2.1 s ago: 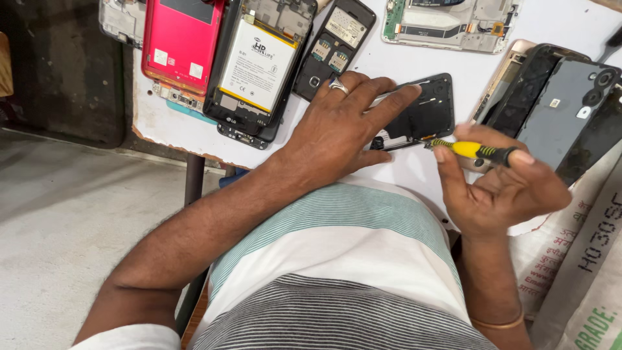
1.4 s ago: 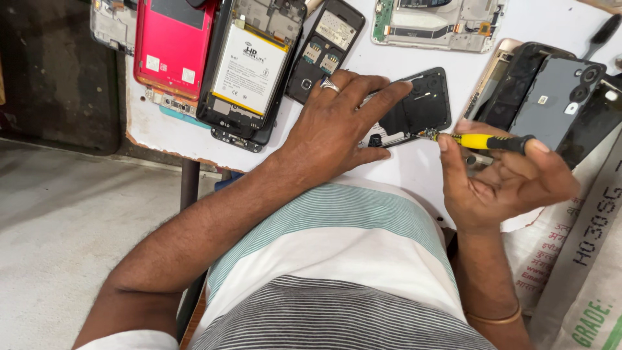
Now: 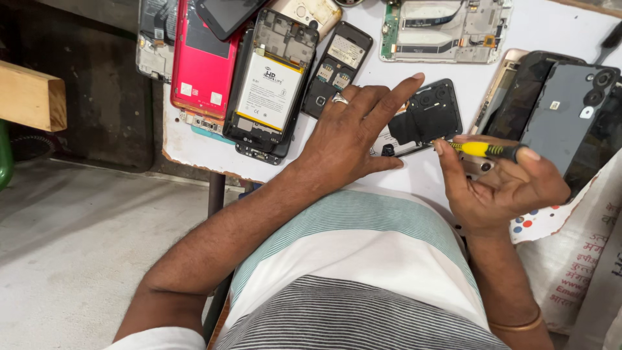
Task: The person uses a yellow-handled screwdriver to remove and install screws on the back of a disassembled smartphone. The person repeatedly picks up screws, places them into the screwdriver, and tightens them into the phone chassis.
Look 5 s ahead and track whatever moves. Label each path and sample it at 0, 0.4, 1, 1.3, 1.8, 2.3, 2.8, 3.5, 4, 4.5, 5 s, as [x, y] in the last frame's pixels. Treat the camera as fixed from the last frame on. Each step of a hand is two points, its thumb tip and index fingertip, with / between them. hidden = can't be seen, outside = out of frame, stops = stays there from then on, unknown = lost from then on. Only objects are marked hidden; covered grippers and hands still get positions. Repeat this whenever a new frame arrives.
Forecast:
yellow and black screwdriver: [474, 149] [481, 146] [490, 141] [505, 138] [510, 142] [513, 147] [514, 149] [517, 152] [512, 154] [511, 147] [509, 148]
left hand: [397, 171]/[417, 79] [402, 170]/[420, 79] [405, 170]/[426, 81] [408, 169]/[427, 88] [440, 178]/[439, 162] [439, 174]/[438, 162] [442, 173]/[451, 148] [436, 173]/[442, 154] [431, 169]/[436, 157] [435, 171]/[440, 155] [430, 164]/[432, 153]
right hand: [447, 147]/[518, 154] [452, 146]/[527, 146] [461, 147]/[539, 141] [480, 143]/[570, 130] [494, 148]/[566, 133] [507, 144]/[566, 133] [507, 151]/[575, 139] [506, 158]/[577, 146] [500, 156]/[574, 146] [501, 144]/[564, 132] [502, 148]/[568, 137]

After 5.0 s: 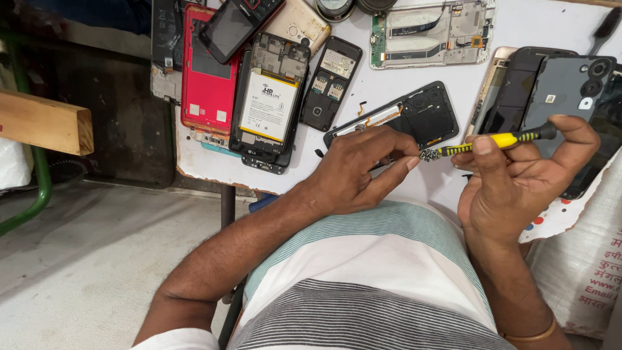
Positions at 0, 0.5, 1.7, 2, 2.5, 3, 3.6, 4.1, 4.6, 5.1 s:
yellow and black screwdriver: [492, 143] [564, 144] [508, 178] [501, 182] [513, 168] [465, 130] [451, 131] [443, 118] [449, 111] [448, 115]
black smartphone chassis with back removed: [394, 125] [394, 125] [394, 125] [394, 125] [394, 125] [380, 132] [376, 131] [380, 132] [389, 127] [386, 127]
left hand: [411, 164]/[412, 153] [387, 142]/[387, 130] [406, 175]/[377, 172] [406, 173]/[375, 172] [400, 168]/[373, 165] [381, 156]/[379, 137] [379, 156]/[376, 139] [378, 155]/[375, 138] [380, 166]/[380, 141] [382, 169]/[380, 140]
right hand: [484, 144]/[549, 128] [554, 147]/[601, 136] [488, 179]/[587, 175] [481, 177]/[574, 182] [491, 163]/[580, 162] [453, 131]/[510, 134] [439, 132]/[491, 129] [437, 133]/[484, 107] [432, 123]/[493, 91] [431, 126]/[487, 113]

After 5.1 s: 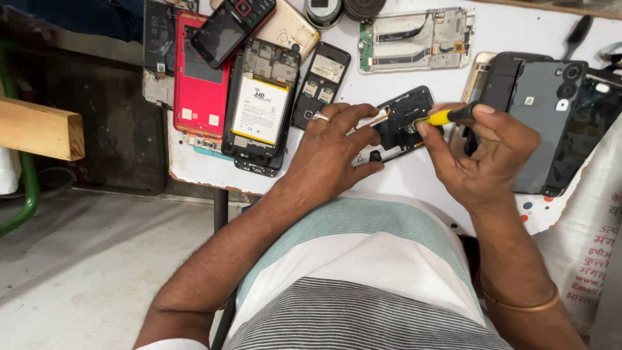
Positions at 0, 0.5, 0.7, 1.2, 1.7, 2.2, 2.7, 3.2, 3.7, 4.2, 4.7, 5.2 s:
yellow and black screwdriver: [439, 118] [431, 120] [427, 116] [429, 118] [430, 115] [442, 117] [461, 114] [485, 130] [480, 134] [482, 138] [526, 137] [497, 145]
black smartphone chassis with back removed: [380, 130] [377, 129] [376, 131] [371, 128] [371, 130] [372, 138] [379, 131] [391, 124] stops
left hand: [376, 171]/[374, 143] [377, 168]/[372, 142] [378, 169]/[373, 142] [375, 168]/[369, 143] [373, 171]/[367, 141] [363, 178]/[365, 138] [377, 174]/[372, 134] [407, 181]/[405, 159] [405, 173]/[401, 161] [397, 172]/[403, 162] [375, 133]/[385, 137] [374, 131]/[386, 144]
right hand: [423, 128]/[477, 115] [413, 127]/[466, 113] [404, 125]/[458, 111] [405, 124]/[460, 115] [405, 126]/[464, 108] [421, 128]/[484, 107] [439, 114]/[519, 97] [471, 137]/[541, 108] [464, 140]/[536, 112] [471, 144]/[561, 122] [503, 149]/[613, 137] [472, 148]/[572, 140]

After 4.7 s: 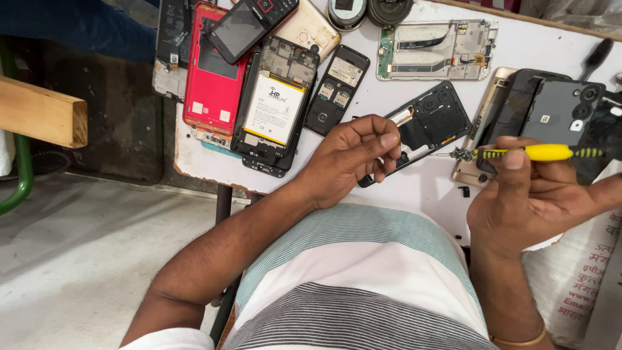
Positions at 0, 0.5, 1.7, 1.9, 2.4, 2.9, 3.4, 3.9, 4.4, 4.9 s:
yellow and black screwdriver: [535, 153] [508, 159] [504, 164] [527, 136] [473, 105] [465, 106] [460, 107] [452, 104] [443, 95] [446, 96]
black smartphone chassis with back removed: [410, 130] [410, 130] [410, 130] [410, 130] [395, 134] [393, 134] [392, 135] [392, 136] [395, 137] [401, 138]
left hand: [387, 138]/[396, 143] [387, 137]/[398, 150] [391, 139]/[404, 148] [389, 135]/[397, 124] [383, 158]/[387, 123] stops
right hand: [511, 163]/[619, 159] [482, 160]/[584, 159] [478, 158]/[571, 168] [499, 135]/[585, 137] [455, 109]/[520, 104] [448, 111]/[509, 104] [444, 112]/[502, 100] [435, 110]/[491, 97] [429, 107]/[474, 89] [423, 99]/[483, 84]

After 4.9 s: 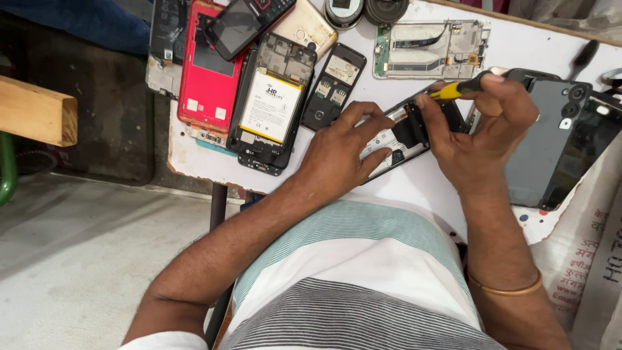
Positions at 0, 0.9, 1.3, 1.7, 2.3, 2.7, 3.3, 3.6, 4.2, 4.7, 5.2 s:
yellow and black screwdriver: [449, 91] [445, 85] [485, 89] [589, 159] [601, 176] [608, 181] [592, 182] [580, 181] [570, 185] [564, 180] [561, 183]
black smartphone chassis with back removed: [403, 133] [404, 138] [404, 136] [420, 131] [439, 123] [441, 123] [427, 125] [428, 122] [434, 127] [431, 127] [422, 122]
left hand: [386, 154]/[390, 124] [368, 193]/[382, 136] [369, 190]/[385, 132] [382, 192]/[407, 111] [396, 179]/[432, 94] [396, 178]/[430, 100] [383, 179]/[424, 102] [386, 176]/[423, 105] [417, 169]/[459, 75] [420, 172]/[450, 73] [396, 162]/[429, 80]
right hand: [426, 95]/[487, 78] [421, 105]/[477, 70] [451, 104]/[540, 84] [539, 157]/[558, 158] [551, 176]/[619, 181] [563, 175]/[569, 176] [549, 174]/[553, 180] [538, 182]/[596, 186] [529, 187]/outside [527, 182]/outside [524, 188]/outside

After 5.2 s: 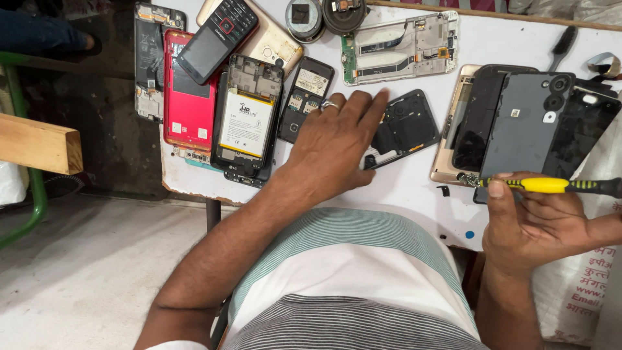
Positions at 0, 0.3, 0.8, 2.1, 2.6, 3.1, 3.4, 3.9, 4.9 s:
yellow and black screwdriver: [537, 185] [532, 183] [540, 183] [538, 182] [539, 181] [505, 164] [495, 164] [492, 167] [489, 169]
left hand: [364, 173]/[383, 92] [360, 172]/[376, 103] [369, 179]/[370, 102] [365, 178]/[372, 107] [375, 180]/[379, 108] [428, 192]/[431, 173] [418, 186]/[420, 173] [421, 190]/[427, 169] [423, 193]/[422, 176]
right hand: [501, 191]/[618, 197] [501, 187]/[608, 191] [504, 186]/[607, 188] [504, 188]/outside [512, 186]/[618, 188] [483, 170]/[569, 154] [479, 170]/[559, 156] [473, 168]/[552, 158] [469, 174]/[550, 162]

